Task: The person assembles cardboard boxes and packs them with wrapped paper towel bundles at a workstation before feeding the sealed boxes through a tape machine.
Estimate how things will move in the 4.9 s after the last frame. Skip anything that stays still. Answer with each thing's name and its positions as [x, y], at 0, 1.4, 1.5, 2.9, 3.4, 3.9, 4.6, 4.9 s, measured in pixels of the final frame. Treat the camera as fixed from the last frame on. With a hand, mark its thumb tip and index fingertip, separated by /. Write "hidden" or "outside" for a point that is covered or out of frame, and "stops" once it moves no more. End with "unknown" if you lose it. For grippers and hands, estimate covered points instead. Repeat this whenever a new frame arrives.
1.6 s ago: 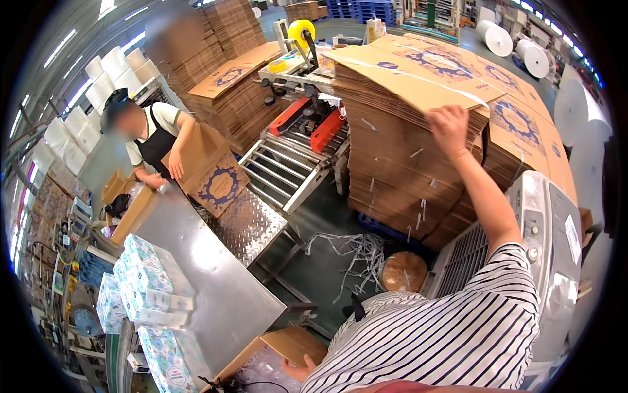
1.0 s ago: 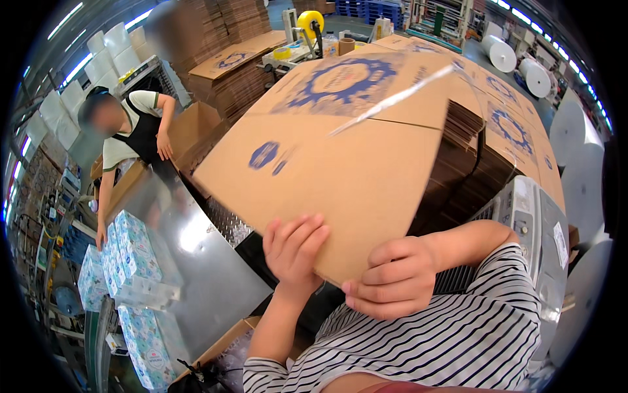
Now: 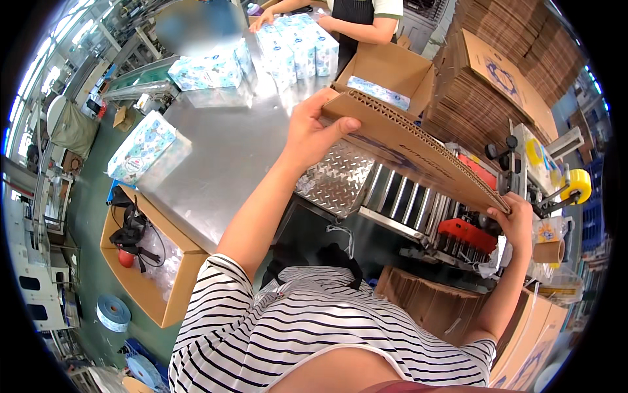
brown printed cardboard box: [417, 152] [376, 155] [377, 157] [377, 173] [377, 160] [348, 160] [388, 182] [394, 183]
left hand: [357, 123]/[349, 110] [316, 102]/[308, 88] [315, 104]/[306, 90] [379, 203]/[399, 183] [399, 113]/[404, 92] [329, 149]/[340, 122] [326, 120]/[330, 121] [328, 155]/[326, 140]
right hand: [492, 212]/[499, 203] [439, 183]/[456, 179] [443, 182]/[461, 182] [395, 199]/[405, 201] [431, 156]/[435, 154] [416, 184]/[399, 185] [443, 251]/[440, 244] [434, 221]/[427, 210]

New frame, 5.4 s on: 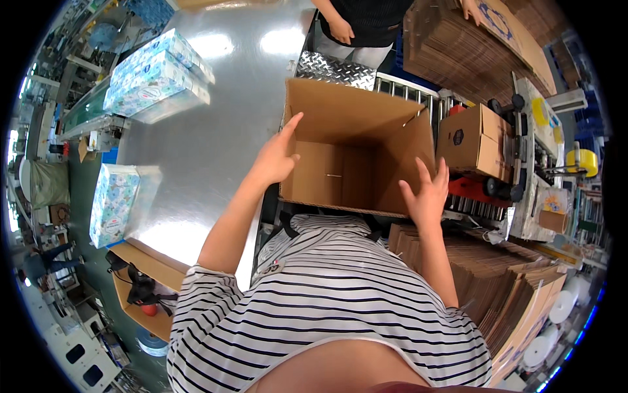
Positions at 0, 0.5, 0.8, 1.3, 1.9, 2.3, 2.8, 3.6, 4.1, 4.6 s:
brown printed cardboard box: [355, 152] [362, 162] [370, 166] [371, 163] [361, 163] [354, 133] stops
pair of blue floral paper towel packs: [155, 75] [155, 75] [155, 75] [155, 75] [155, 75] [155, 75] [155, 75] [158, 71] [170, 84] [190, 108]
left hand: [302, 154]/[299, 111] [280, 163]/[292, 127] [291, 166]/[294, 135] [306, 160]/[294, 150] [291, 162]/[284, 152] [274, 176]/[272, 170] [233, 175]/[231, 169] [219, 168]/[216, 171] [208, 157]/[203, 160] [166, 129]/[176, 128]
right hand: [401, 186]/[415, 163] [434, 196]/[431, 183] [445, 200]/[442, 187] [437, 199]/[431, 192] [430, 192]/[422, 182] [428, 197]/[426, 176] [351, 148]/[340, 122] [162, 52]/[157, 32] [182, 81]/[177, 48] [204, 96]/[213, 91]

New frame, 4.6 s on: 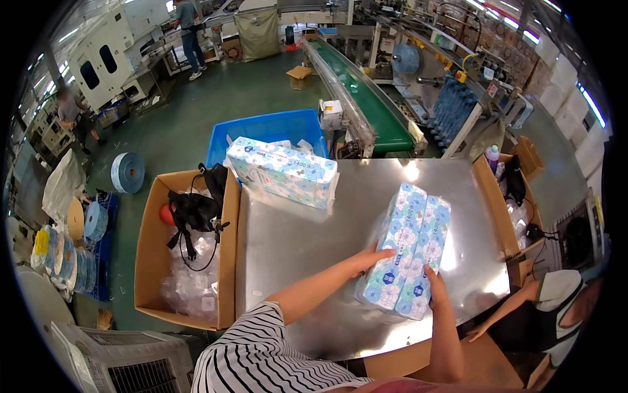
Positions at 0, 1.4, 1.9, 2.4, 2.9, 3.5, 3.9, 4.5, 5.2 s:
pair of blue floral paper towel packs: [408, 251] outside outside outside outside [375, 388] [378, 387] [385, 387] [385, 387]
left hand: [396, 251]/[385, 241] outside/[479, 387] outside outside outside/[401, 383] [364, 377]/[375, 385] [367, 366]/[374, 365] [295, 261]/[289, 250] [232, 282]/[223, 279]
right hand: [426, 268]/[426, 264] outside outside outside outside outside outside outside outside/[373, 385]

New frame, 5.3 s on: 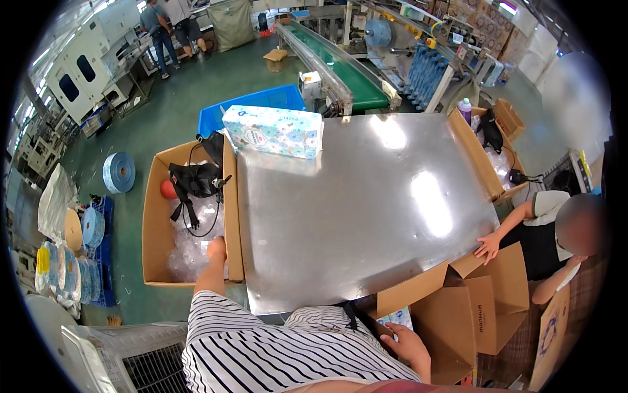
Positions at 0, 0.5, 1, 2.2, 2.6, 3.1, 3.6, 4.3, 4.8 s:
small clear plastic packets: hidden hidden [168, 221] [337, 238] [424, 328] [416, 330] [419, 338] [400, 331] [407, 342]
left hand: [231, 244]/[220, 243] [201, 228]/[190, 230] [171, 223]/[164, 228] [334, 246]/[335, 234] [415, 337]/[428, 323] [406, 329]/[411, 321] [395, 330]/[396, 320] [326, 267]/[322, 245] [408, 326]/[414, 323]
right hand: [382, 337]/[388, 325] [384, 340]/[391, 326] [389, 343]/[395, 327] [398, 328]/[409, 304] [429, 333]/[429, 318] [425, 336]/[423, 324] [426, 340]/[425, 327] [403, 335]/[406, 321] [409, 360]/[415, 343]

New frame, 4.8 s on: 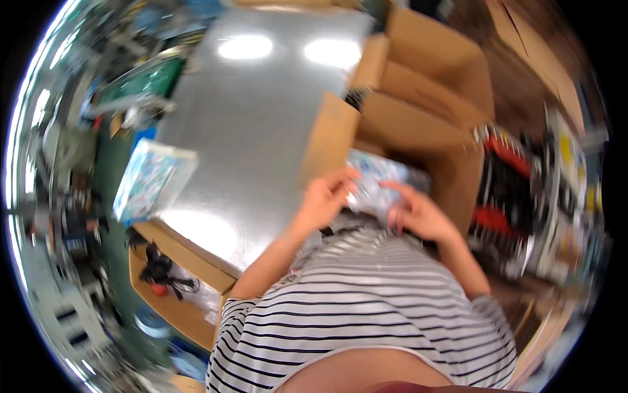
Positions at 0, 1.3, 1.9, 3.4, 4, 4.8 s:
left hand: [355, 186]/[360, 176] [339, 180]/[343, 169] [339, 181]/[342, 172] [334, 171]/[333, 169] [339, 171]/[338, 166] [340, 169]/[342, 167]
right hand: [393, 213]/[384, 190] [418, 203]/[420, 188] [395, 212]/[394, 199] [362, 218]/[361, 207] [370, 220]/[369, 210] [374, 216]/[374, 206]

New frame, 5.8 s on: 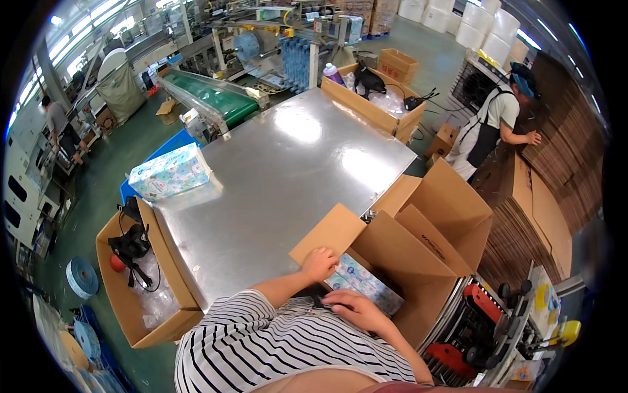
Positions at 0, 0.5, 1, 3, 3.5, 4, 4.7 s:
right hand: [332, 312]/[327, 301] [303, 320]/[294, 325] [297, 315]/[288, 323] [337, 313]/[344, 308] [338, 311]/[344, 306] [342, 310]/[346, 307] [344, 308]/[343, 300]

